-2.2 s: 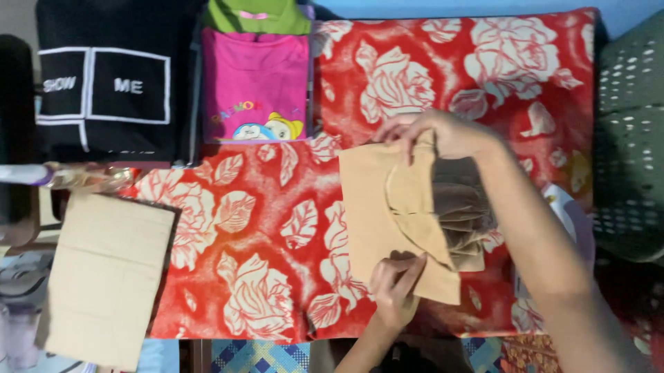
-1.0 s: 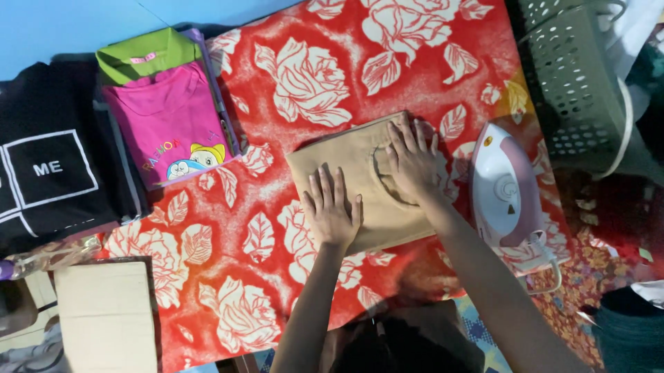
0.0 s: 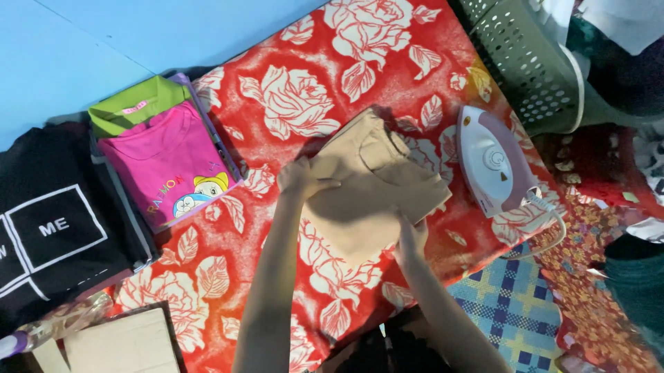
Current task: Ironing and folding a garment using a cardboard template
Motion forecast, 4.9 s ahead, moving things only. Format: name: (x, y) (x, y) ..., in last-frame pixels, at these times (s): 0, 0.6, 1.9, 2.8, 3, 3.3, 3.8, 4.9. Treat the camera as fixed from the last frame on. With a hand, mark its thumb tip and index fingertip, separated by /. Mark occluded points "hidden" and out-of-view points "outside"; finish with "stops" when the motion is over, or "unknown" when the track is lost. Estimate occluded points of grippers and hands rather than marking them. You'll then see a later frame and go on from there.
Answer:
tan folded garment: (368, 192) (355, 209) (344, 211) stops
white and pink iron: (494, 162) (494, 162) (442, 197) (379, 191) (393, 214) (386, 215) (308, 305) (378, 232)
left hand: (340, 190)/(308, 168) (310, 202)/(300, 205) (366, 235)/(346, 213) (364, 236)/(347, 215) (364, 235)/(347, 214) (358, 253)/(334, 235) (339, 308)/(314, 296) (362, 256)/(339, 237)
right hand: (393, 209)/(408, 207) (363, 158)/(374, 144) (448, 197)/(454, 186) (389, 179)/(392, 170) (400, 196)/(404, 187) (396, 190)/(399, 185) (317, 263)/(320, 249) (390, 196)/(392, 190)

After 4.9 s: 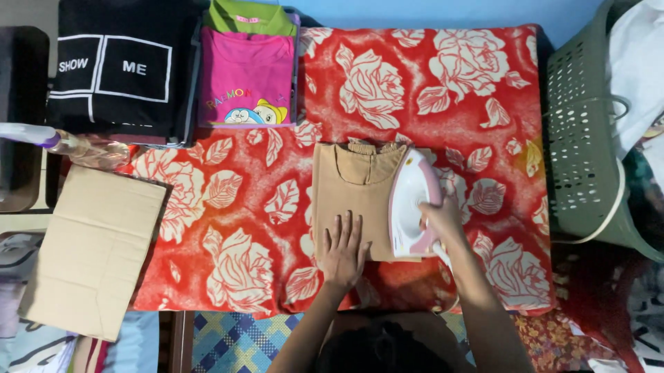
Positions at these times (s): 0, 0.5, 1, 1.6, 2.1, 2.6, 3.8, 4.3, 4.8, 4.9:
tan folded garment: (367, 202) (367, 202) (369, 202) (406, 177) (381, 188) stops
white and pink iron: (415, 205) (436, 218) (494, 189) (494, 189) (481, 205) (431, 162) (370, 202) (359, 247) (413, 195) (404, 199)
left hand: (368, 242)/(358, 216) (368, 246)/(353, 218) (335, 188)/(314, 178) (351, 181)/(359, 170) (348, 225)/(343, 212) (369, 254)/(375, 235) (345, 256)/(334, 234) (300, 249)/(296, 232) (353, 224)/(331, 202) (354, 229)/(328, 207)
right hand: (420, 205)/(424, 203) (432, 232)/(437, 230) (411, 182)/(435, 167) (454, 207)/(459, 182) (463, 228)/(489, 206) (435, 159)/(446, 151) (381, 199)/(386, 187) (363, 243)/(364, 237) (405, 195)/(410, 186) (400, 199)/(403, 189)

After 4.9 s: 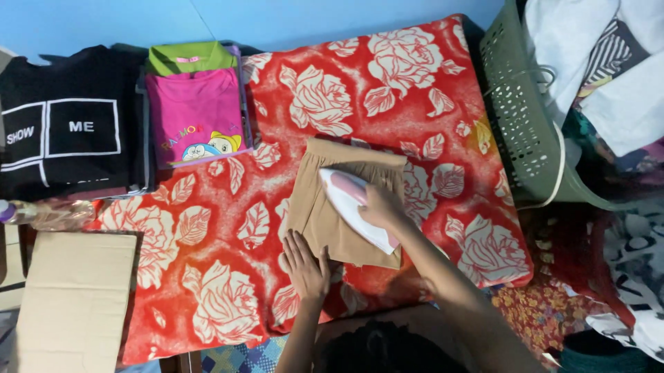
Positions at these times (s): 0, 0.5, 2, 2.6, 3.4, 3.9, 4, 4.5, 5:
white and pink iron: (359, 210) (344, 220) (357, 263) (391, 187) (385, 238) (366, 229) (364, 220) (397, 190) (407, 168)
left hand: (326, 249)/(296, 233) (319, 256)/(291, 244) (303, 260)/(281, 245) (346, 235)/(329, 212) (319, 258)/(305, 239) (313, 259)/(301, 242) (311, 259)/(301, 243) (358, 256)/(352, 238) (359, 259)/(362, 250)
right hand: (363, 210)/(365, 200) (342, 222)/(342, 212) (363, 266)/(362, 257) (397, 185)/(403, 175) (394, 241)/(387, 225) (367, 225)/(366, 220) (366, 221)/(366, 215) (401, 190)/(405, 177) (407, 169)/(413, 161)

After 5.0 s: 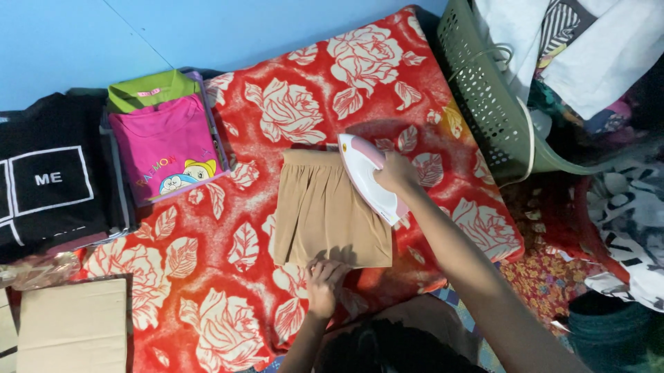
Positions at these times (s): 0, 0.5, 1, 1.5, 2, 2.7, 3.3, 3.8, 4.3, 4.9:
tan folded garment: (332, 210) (332, 210) (332, 210) (332, 210) (332, 210) (331, 216) (337, 210) (306, 176) (289, 206) (299, 197)
white and pink iron: (373, 179) (376, 242) (375, 266) (358, 185) (373, 273) (462, 169) (446, 160) stops
left hand: (348, 275)/(349, 266) (321, 280)/(300, 264) (312, 287)/(296, 272) (323, 288)/(305, 269) (270, 289)/(250, 284) (277, 248)/(265, 240) (299, 208)/(277, 195) (228, 212)/(224, 203) (248, 277)/(236, 261) (208, 307)/(207, 301)
right hand: (380, 176)/(385, 167) (391, 240)/(381, 235) (387, 268)/(379, 258) (355, 181)/(359, 172) (383, 268)/(375, 251) (436, 176)/(449, 178) (355, 192)/(369, 179) (336, 183)/(326, 165) (355, 224)/(349, 205) (340, 211)/(351, 203)

